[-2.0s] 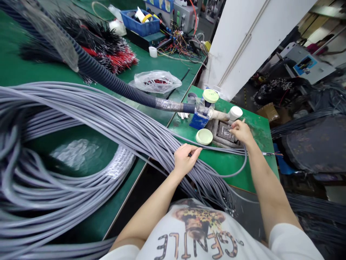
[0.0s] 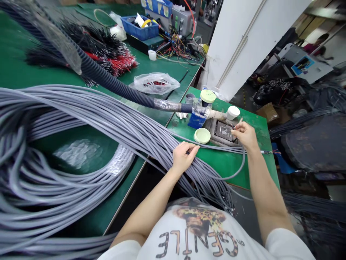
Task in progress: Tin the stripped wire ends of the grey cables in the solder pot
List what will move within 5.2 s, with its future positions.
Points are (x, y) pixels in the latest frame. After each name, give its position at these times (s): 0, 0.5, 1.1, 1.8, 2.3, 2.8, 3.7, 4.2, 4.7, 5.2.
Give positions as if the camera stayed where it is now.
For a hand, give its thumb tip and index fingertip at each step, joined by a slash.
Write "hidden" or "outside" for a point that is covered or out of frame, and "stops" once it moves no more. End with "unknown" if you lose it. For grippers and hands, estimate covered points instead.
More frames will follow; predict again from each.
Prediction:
grey cable with stripped wire ends: (241, 167) (247, 191) (242, 198) (228, 208) (225, 208) (219, 206) (218, 197) (223, 195) stops
left hand: (198, 148)/(196, 151) (229, 153)/(225, 150) (232, 160)/(233, 155) (233, 180)/(233, 186) (228, 183)/(230, 185) (224, 185)/(225, 185) (213, 170)/(216, 171) (217, 174)/(218, 172) (221, 176)/(223, 175) (219, 174)/(219, 174)
right hand: (232, 132)/(235, 131) (232, 152)/(236, 150) (240, 167)/(237, 154) (235, 162)/(233, 165) (233, 174)/(228, 169) (246, 150)/(247, 157) (226, 158)/(229, 164) (225, 161)/(226, 165) (223, 162)/(224, 167) (221, 161)/(222, 163)

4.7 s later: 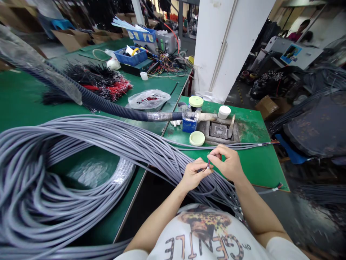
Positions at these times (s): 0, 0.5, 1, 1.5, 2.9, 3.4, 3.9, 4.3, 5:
grey cable with stripped wire ends: (214, 189) (214, 190) (215, 188) (231, 172) (242, 135) (241, 132) (245, 137) (212, 174) (212, 180)
left hand: (211, 171)/(214, 169) (210, 169)/(211, 169) (198, 159)/(202, 158) (193, 155)/(197, 152) (180, 152)/(181, 148) (181, 151)/(182, 148) (181, 152)/(183, 148) (202, 158)/(208, 159) (205, 167)/(208, 167)
right hand: (209, 157)/(211, 161) (208, 156)/(209, 158) (212, 161)/(206, 157) (212, 151)/(206, 145) (221, 119)/(219, 121) (227, 120)/(225, 122) (228, 121)/(225, 121) (213, 175)/(203, 172) (218, 185)/(207, 182)

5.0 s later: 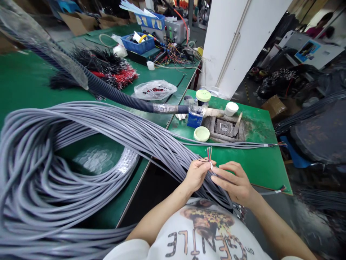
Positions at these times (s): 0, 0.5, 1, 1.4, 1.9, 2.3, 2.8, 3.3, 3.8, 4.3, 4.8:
grey cable with stripped wire ends: (217, 178) (225, 175) (226, 175) (228, 186) (229, 183) (230, 182) (230, 182) (242, 167) (236, 161) (236, 158) (249, 165)
left hand: (211, 164)/(214, 164) (215, 164)/(216, 161) (220, 162)/(216, 161) (217, 158)/(214, 160) (219, 154)/(217, 156) (218, 148)/(216, 150) (217, 148)/(217, 150) (220, 154)/(222, 152) stops
right hand: (224, 184)/(213, 179) (225, 177)/(225, 175) (222, 176)/(221, 165) (218, 164)/(218, 159) (221, 150)/(221, 156) (220, 149)/(221, 154) (220, 149)/(221, 154) (231, 132)/(235, 137) (228, 128)/(231, 131) (227, 128)/(230, 130) (241, 132)/(243, 140)

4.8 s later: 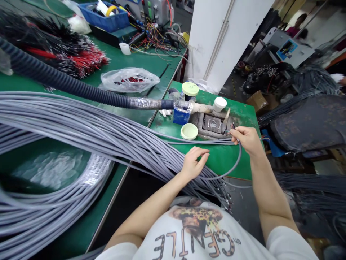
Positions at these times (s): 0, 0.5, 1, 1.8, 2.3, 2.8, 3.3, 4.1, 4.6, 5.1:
grey cable with stripped wire ends: (237, 162) (243, 173) (238, 145) hidden hidden hidden hidden hidden hidden hidden
grey cable with stripped wire ends: hidden hidden hidden (243, 191) (223, 188) (224, 192) (223, 193) (218, 179) (223, 193) (225, 190)
left hand: (207, 155)/(209, 153) (210, 158)/(211, 155) (216, 151)/(217, 147) (223, 184)/(222, 179) (220, 163)/(214, 162) (218, 162)/(217, 160) (219, 162)/(215, 160) (211, 158)/(210, 156) (215, 160)/(214, 161) (221, 169)/(220, 171)
right hand: (230, 130)/(232, 138) (243, 146)/(243, 152) (267, 204)/(269, 210) (245, 178)/(236, 177) (220, 182)/(215, 188) (219, 173)/(214, 176) (217, 173)/(212, 175) (212, 169)/(210, 169) (213, 169)/(210, 173) (224, 163)/(219, 164)

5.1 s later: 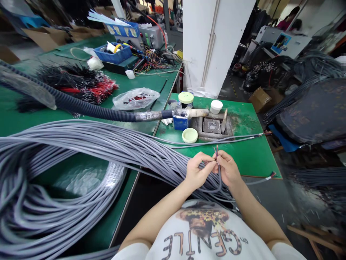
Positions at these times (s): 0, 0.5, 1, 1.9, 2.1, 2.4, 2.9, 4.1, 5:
grey cable with stripped wire ends: (220, 181) (221, 171) (218, 155) (224, 149) (225, 147) (224, 147) (223, 148) (218, 168) (228, 149)
left hand: (214, 162)/(214, 164) (197, 152)/(198, 149) (190, 155)/(192, 151) (189, 154)/(191, 152) (189, 153)/(191, 151) (189, 153)/(191, 150) (188, 153)/(191, 150) (205, 145)/(207, 148) (189, 149)/(190, 146)
right hand: (217, 157)/(214, 159) (205, 145)/(206, 148) (193, 132)/(194, 136) (209, 122)/(211, 127) (214, 122)/(216, 126) (212, 123)/(214, 124) (210, 124)/(212, 124) (208, 144)/(209, 146) (212, 124)/(216, 127)

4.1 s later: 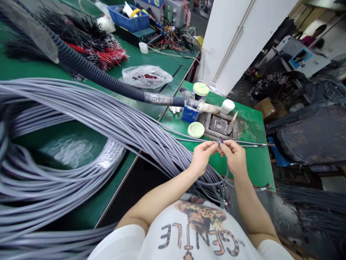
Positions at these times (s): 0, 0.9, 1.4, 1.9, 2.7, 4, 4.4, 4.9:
grey cable with stripped wire ends: (227, 172) (233, 153) (235, 154) (236, 170) (230, 174) (211, 185) (209, 185) (205, 170)
left hand: (218, 146)/(218, 148) (197, 145)/(199, 142) (196, 145)/(199, 142) (224, 145)/(222, 143) (226, 156)/(232, 156) (217, 168)/(219, 172) (212, 167)/(215, 171) (202, 153)/(207, 155)
right hand: (221, 145)/(220, 147) (222, 124)/(226, 128) (225, 122)/(228, 126) (224, 142)/(224, 147) (228, 155)/(224, 148) (222, 136)/(227, 146) (210, 147)/(208, 148) (217, 153)/(213, 148)

